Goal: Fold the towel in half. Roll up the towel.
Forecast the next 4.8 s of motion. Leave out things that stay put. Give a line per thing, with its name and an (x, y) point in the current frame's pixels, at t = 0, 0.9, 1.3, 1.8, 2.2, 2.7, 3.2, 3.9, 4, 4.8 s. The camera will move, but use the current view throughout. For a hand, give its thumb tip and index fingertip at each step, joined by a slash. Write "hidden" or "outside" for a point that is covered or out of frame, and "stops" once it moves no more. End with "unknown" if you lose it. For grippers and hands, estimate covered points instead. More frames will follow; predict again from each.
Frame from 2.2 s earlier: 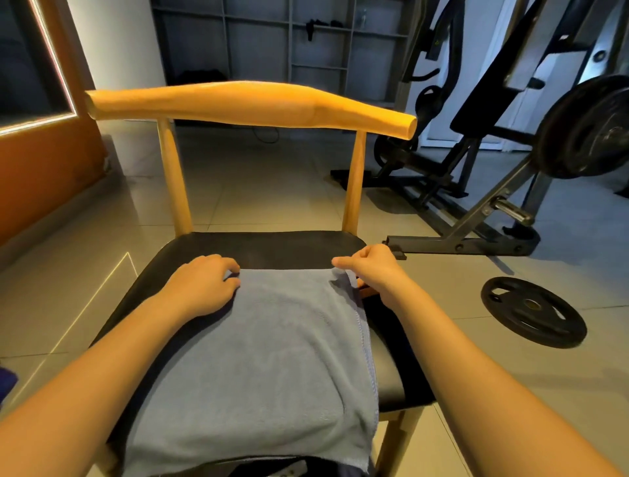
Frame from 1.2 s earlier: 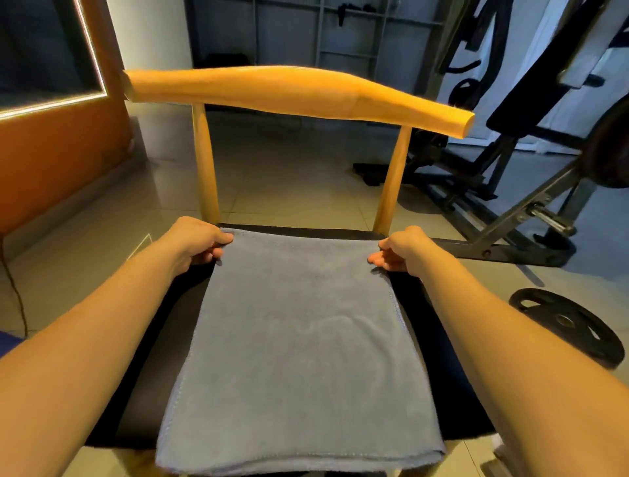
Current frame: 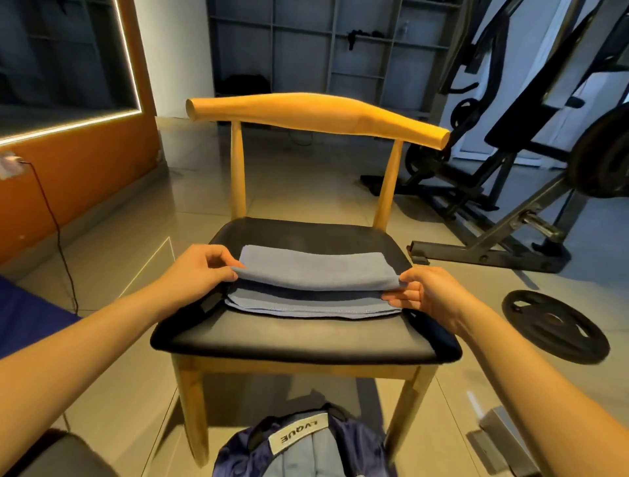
blue-grey towel: (313, 280) (311, 283) (314, 284) (312, 285) (312, 282) (318, 283) (334, 276) (325, 280) (325, 279) (321, 283)
left hand: (237, 270)/(239, 273) (264, 274)/(265, 263) (285, 267)/(265, 276) (261, 265)/(246, 265) (254, 243)/(250, 250) (253, 252)/(251, 255) (344, 283)/(332, 282) (325, 327)/(325, 325) (322, 317)/(325, 313) (319, 317)/(314, 316)
right hand: (397, 282)/(391, 279) (382, 269)/(380, 267) (354, 276)/(358, 280) (360, 265)/(372, 263) (368, 262)/(379, 262) (385, 267)/(387, 271) (380, 289)/(378, 300) (385, 301)/(395, 318) (381, 293)/(397, 299) (358, 311)/(360, 311)

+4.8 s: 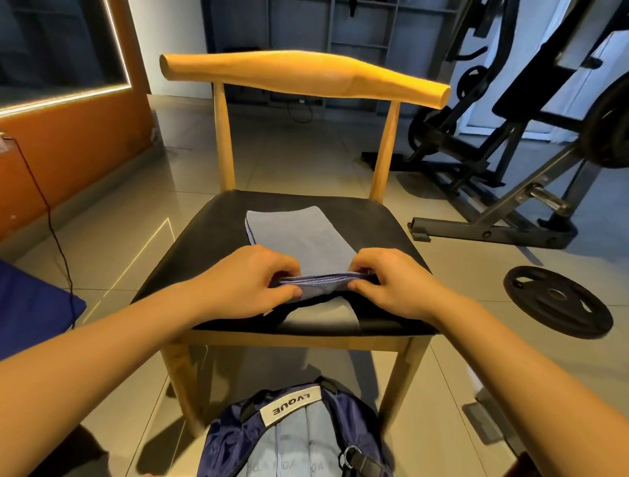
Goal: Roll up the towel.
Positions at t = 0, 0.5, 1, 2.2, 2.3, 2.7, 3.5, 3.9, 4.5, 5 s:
blue-grey towel: (307, 252) (303, 261) (299, 266) (303, 269) (304, 269) (312, 275) (314, 275) (315, 271) (315, 273) (322, 272)
left hand: (303, 287)/(299, 287) (287, 282)/(273, 305) (279, 294)/(258, 301) (276, 282)/(276, 281) (280, 306)/(278, 285) (277, 271)/(269, 276) (278, 262)/(278, 267) (290, 284)/(291, 271) (286, 245)/(284, 251) (301, 264)/(290, 268)
right hand: (346, 281)/(348, 281) (349, 272)/(360, 286) (342, 276)/(369, 276) (340, 293)/(343, 294) (341, 309)/(343, 295) (349, 280)/(364, 300) (354, 274)/(358, 287) (339, 292)/(345, 272) (346, 260)/(351, 261) (349, 279)/(350, 272)

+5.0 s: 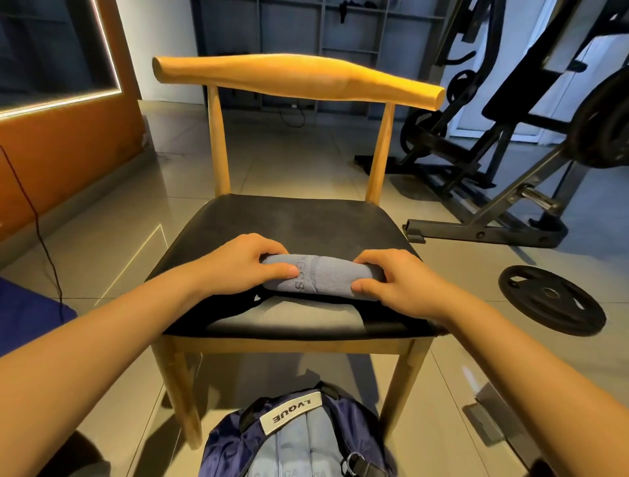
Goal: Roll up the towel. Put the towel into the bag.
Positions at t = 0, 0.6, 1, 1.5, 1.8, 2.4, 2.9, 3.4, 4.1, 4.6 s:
blue-grey towel: (322, 275) (324, 273) (328, 266) (367, 307) (368, 393) outside outside outside outside outside
navy duffel bag: (295, 439) (295, 439) (295, 439) (295, 439) (295, 439) (295, 439) outside outside stops
left hand: (301, 267)/(289, 272) (303, 275)/(297, 271) (312, 275)/(300, 273) (355, 317)/(334, 312) (334, 342)/(326, 343) (279, 453)/(268, 464) outside outside outside outside
right hand: (350, 282)/(350, 274) (352, 260)/(359, 246) (355, 266)/(371, 295) (346, 292)/(347, 287) (338, 395)/(334, 377) outside outside outside outside outside

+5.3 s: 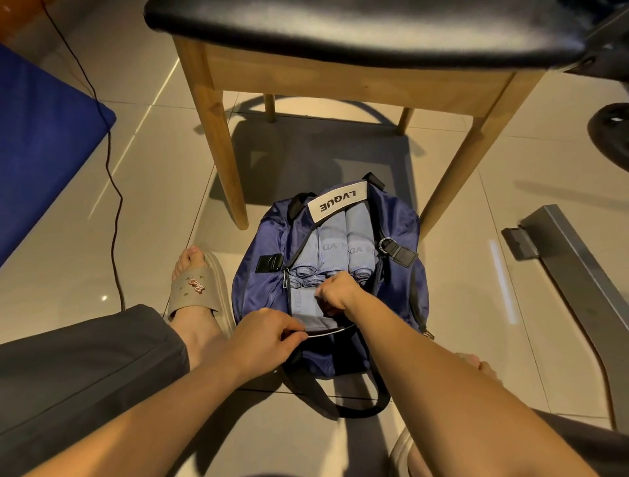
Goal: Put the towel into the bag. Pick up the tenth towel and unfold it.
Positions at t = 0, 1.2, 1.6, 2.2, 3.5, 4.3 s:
navy duffel bag: (331, 275) (334, 247) stops
left hand: (307, 328)/(308, 330) outside outside outside outside outside
right hand: (320, 292)/(320, 293) outside outside outside outside outside

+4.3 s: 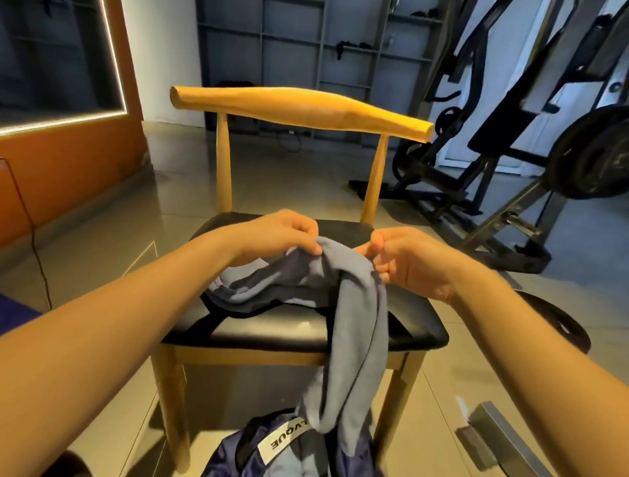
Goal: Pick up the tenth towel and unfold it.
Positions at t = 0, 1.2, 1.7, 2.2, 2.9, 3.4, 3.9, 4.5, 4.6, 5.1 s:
blue-grey towel: (334, 290) (341, 281) (334, 264) (328, 274) (305, 258) (325, 281) (331, 282) (336, 285) (337, 285) (333, 280)
left hand: (320, 253)/(307, 253) (284, 222)/(288, 215) (221, 187)/(226, 196) (177, 178)/(170, 187) (269, 203)/(270, 213) (303, 249)/(308, 259) (324, 242)/(330, 258) (359, 240)/(363, 246) (360, 242)/(364, 248) (355, 225)/(362, 228)
right hand: (372, 266)/(379, 256) (381, 236)/(388, 241) (393, 212)/(393, 214) (390, 245)/(389, 255) (310, 316)/(314, 316) (358, 249)/(374, 261) (377, 243)/(379, 258) (383, 221)/(369, 229) (388, 223)/(380, 224) (380, 216)/(373, 225)

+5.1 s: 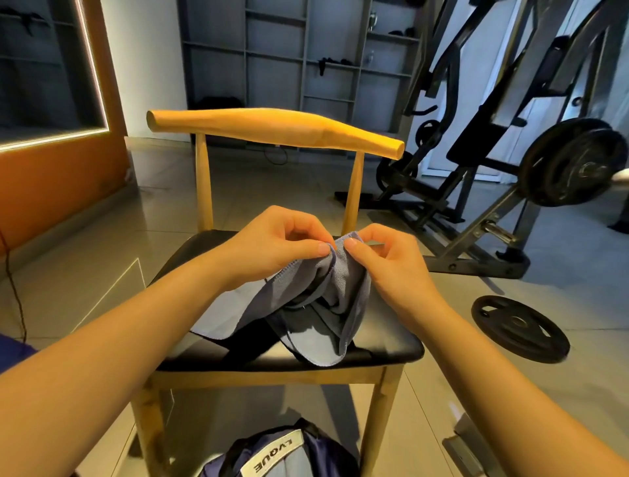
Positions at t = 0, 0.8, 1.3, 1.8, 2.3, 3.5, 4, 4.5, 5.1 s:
blue-grey towel: (307, 300) (306, 307) (322, 306) (338, 317) (344, 330) (311, 328) (320, 312) (319, 302) (315, 299)
left hand: (326, 246)/(333, 249) (341, 241)/(334, 241) (271, 319)/(273, 323) (260, 274)/(261, 274) (327, 303)/(322, 303) (290, 306)/(294, 306) (295, 259)/(302, 255) (302, 250)/(304, 245) (300, 229)/(296, 230)
right hand: (350, 237)/(345, 245) (343, 250)/(334, 241) (406, 281)/(393, 286) (424, 289)/(423, 297) (354, 273)/(363, 290) (307, 292)/(326, 295) (324, 264)/(324, 270) (331, 237)/(329, 247) (329, 227)/(329, 242)

